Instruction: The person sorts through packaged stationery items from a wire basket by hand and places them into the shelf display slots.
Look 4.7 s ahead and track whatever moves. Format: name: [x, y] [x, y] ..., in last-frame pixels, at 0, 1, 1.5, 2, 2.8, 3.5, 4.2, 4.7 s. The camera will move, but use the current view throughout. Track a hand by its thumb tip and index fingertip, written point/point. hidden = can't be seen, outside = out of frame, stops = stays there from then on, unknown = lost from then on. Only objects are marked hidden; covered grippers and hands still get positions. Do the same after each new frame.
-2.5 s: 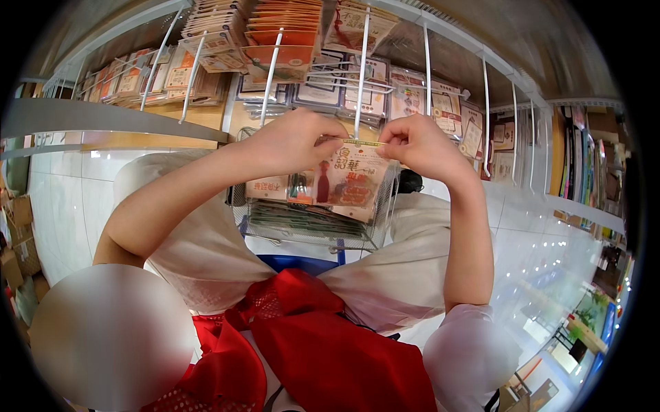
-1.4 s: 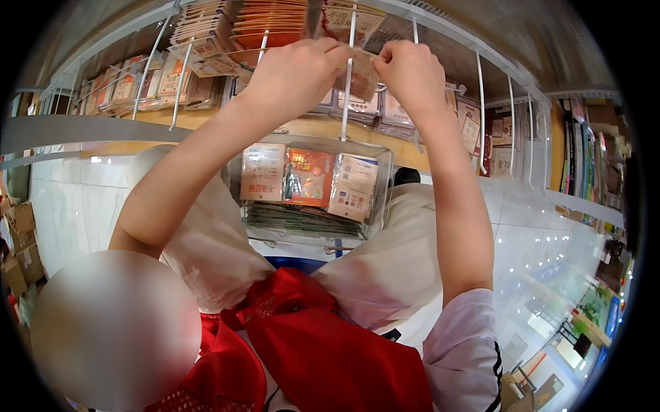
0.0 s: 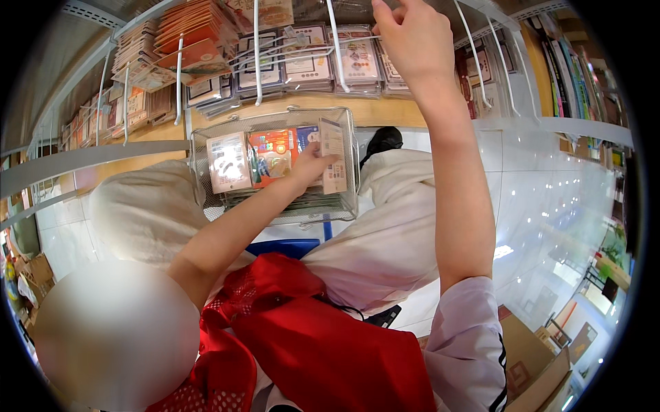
blue packet with round orange charm: hidden [216, 78] [262, 68] [309, 51] [241, 60] [294, 73] [341, 119] [334, 84]
blue packet with blue tag charm: hidden hidden hidden hidden outside [214, 35] [259, 117] [292, 209]
left hand: [335, 156]/[325, 147] [242, 81]/[250, 68] [251, 63]/[277, 83] [278, 107]/[294, 92] [216, 46]/[239, 44] [195, 60]/[206, 44] [240, 99]/[253, 75] [284, 159]/[314, 160]
right hand: [382, 4]/outside [277, 21]/[280, 5] [316, 38]/[339, 20] [377, 15]/[362, 18] [320, 88]/[299, 74] [350, 54]/[354, 41] [371, 93]/[368, 87] [365, 77]/[363, 72]

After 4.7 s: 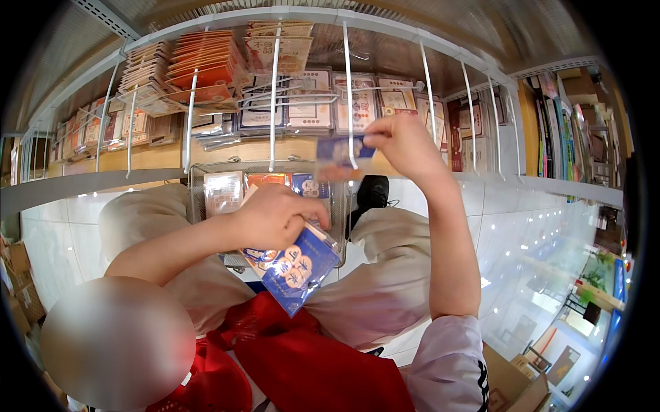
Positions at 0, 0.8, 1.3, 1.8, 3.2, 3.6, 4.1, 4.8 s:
blue packet with round orange charm: [344, 157] [343, 46] stops
blue packet with blue tag charm: [294, 266] [289, 251] [285, 247] [290, 271] [276, 97] [309, 138] [446, 137] [367, 199]
left hand: [289, 219]/[316, 222] [307, 228]/[307, 220] [300, 225]/[307, 215] [301, 234]/[311, 233] [253, 80]/[295, 82] [296, 135]/[315, 131] [255, 122]/[279, 117] [284, 260]/[291, 237]
right hand: [370, 144]/[368, 137] [359, 25]/[363, 12] [365, 22]/[355, 11] [359, 20]/[363, 7] [303, 98]/[329, 63] [353, 76]/[360, 66] [446, 78]/[427, 67] [386, 156]/[386, 160]

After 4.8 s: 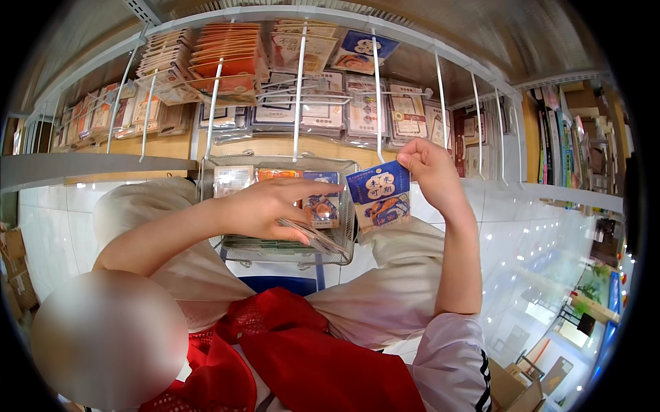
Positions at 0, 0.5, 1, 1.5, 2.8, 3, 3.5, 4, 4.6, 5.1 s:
blue packet with blue tag charm: [379, 196] [383, 193] [385, 170] [376, 163] [363, 46] [359, 49] [372, 48] [364, 44] stops
blue packet with blue and orange charm: hidden hidden [347, 205] hidden [352, 128] [331, 117] [308, 101] [292, 123] [277, 81] [292, 121]
blue packet with orange charm: hidden hidden hidden hidden hidden hidden [270, 31] [250, 42] [229, 59] [256, 83]
blue packet with square charm: hidden hidden hidden hidden hidden hidden [311, 38] [279, 58] [263, 155] [261, 187]
left hand: [300, 251]/[306, 229] [323, 240]/[329, 216] [349, 209]/[350, 187] [350, 202]/[354, 185] [340, 160]/[351, 122] [313, 119]/[325, 123] [287, 57]/[304, 60] [253, 72]/[280, 73] [236, 71]/[265, 81] [278, 110]/[285, 111]
right hand: [399, 155]/[399, 159] [402, 147]/[404, 150] [394, 134]/[396, 135] [395, 138]/[392, 140] [391, 47]/[388, 41] [389, 48]/[386, 44] [385, 37]/[386, 41] [305, 102]/[334, 76] [338, 97]/[339, 102] [351, 80]/[351, 75]

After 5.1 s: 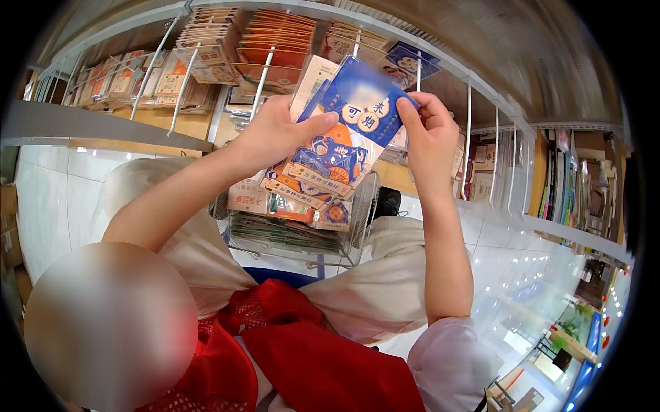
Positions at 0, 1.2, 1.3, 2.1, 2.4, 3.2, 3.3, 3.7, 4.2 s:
blue packet with blue and orange charm: [345, 129] [392, 203] [393, 202] [398, 116] [396, 80] [410, 72] stops
blue packet with orange charm: [312, 82] hidden hidden hidden [414, 195] [350, 48] [344, 43] [335, 93] [417, 62]
blue packet with square charm: [299, 185] hidden hidden hidden [396, 213] [374, 114] [394, 95] [423, 138] [383, 126]
left hand: [332, 114]/[333, 115] [355, 255]/[359, 243] [355, 255]/[359, 243] [384, 202]/[388, 191] [388, 205]/[397, 194] [353, 60]/[362, 58] [346, 57]/[356, 50] [327, 115]/[337, 117] [340, 116]/[348, 68]
right hand: [403, 100]/[403, 96] [422, 181]/[417, 176] [422, 182]/[417, 177] [432, 109]/[430, 110] [430, 85]/[428, 82] [405, 88]/[404, 87] [440, 85]/[432, 80] [467, 106]/[446, 94] [437, 98]/[413, 90]

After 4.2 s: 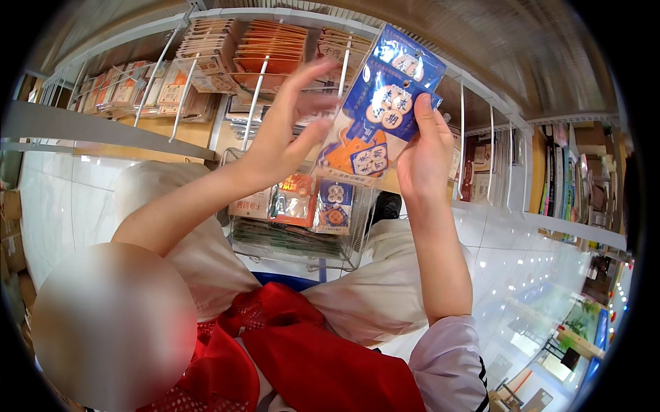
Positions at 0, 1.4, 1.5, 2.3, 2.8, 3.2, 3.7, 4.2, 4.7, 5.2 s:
blue packet with orange charm: [402, 62] [404, 208] [399, 208] [393, 167] [400, 98] [401, 78] stops
blue packet with square charm: [373, 126] [312, 251] [311, 250] [331, 244] [327, 249] [341, 234] [342, 188] [380, 199] [383, 204] [394, 150]
left hand: [328, 116]/[333, 70] [308, 226]/[313, 229] [309, 224]/[313, 226] [324, 211]/[335, 214] [322, 226]/[326, 228] [329, 222]/[347, 221] [345, 161]/[351, 156] [340, 199]/[338, 201] [342, 211]/[340, 210] [350, 201]/[356, 167]
right hand: [424, 95]/[401, 89] [423, 194]/[422, 166] [418, 197]/[420, 174] [410, 159]/[414, 145] [419, 91]/[424, 85] [426, 70]/[431, 64] [388, 141]/[379, 140] [415, 176]/[411, 173] [407, 183]/[406, 182] [413, 138]/[411, 136]

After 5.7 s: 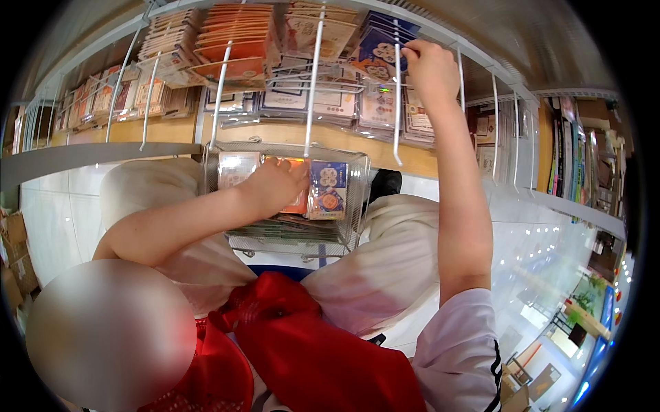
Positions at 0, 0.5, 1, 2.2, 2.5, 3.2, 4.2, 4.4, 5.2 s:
blue packet with square charm: [379, 58] [392, 51] stops
blue packet with orange medallion: [328, 190] [328, 190] [334, 189] [311, 103] [326, 89] [416, 71] [411, 179] [398, 187] [396, 207]
stack of blue and cream packets: hidden hidden hidden [319, 118] [297, 113] [289, 74] [294, 223] [295, 225] [303, 224]
left hand: [285, 196]/[305, 178] [272, 189]/[276, 176] [324, 187]/[313, 176] [328, 135]/[330, 106] [323, 144]/[333, 106] [270, 57]/[288, 54] [317, 162]/[348, 131] [305, 198]/[357, 181] [313, 195]/[362, 185]
right hand: [405, 48]/[410, 46] [431, 53]/[441, 41] [470, 93]/[480, 79] [331, 112]/[373, 68] [343, 92]/[374, 69] [436, 74]/[460, 57] [418, 115]/[423, 106] [408, 136]/[413, 129] [411, 162]/[416, 157]

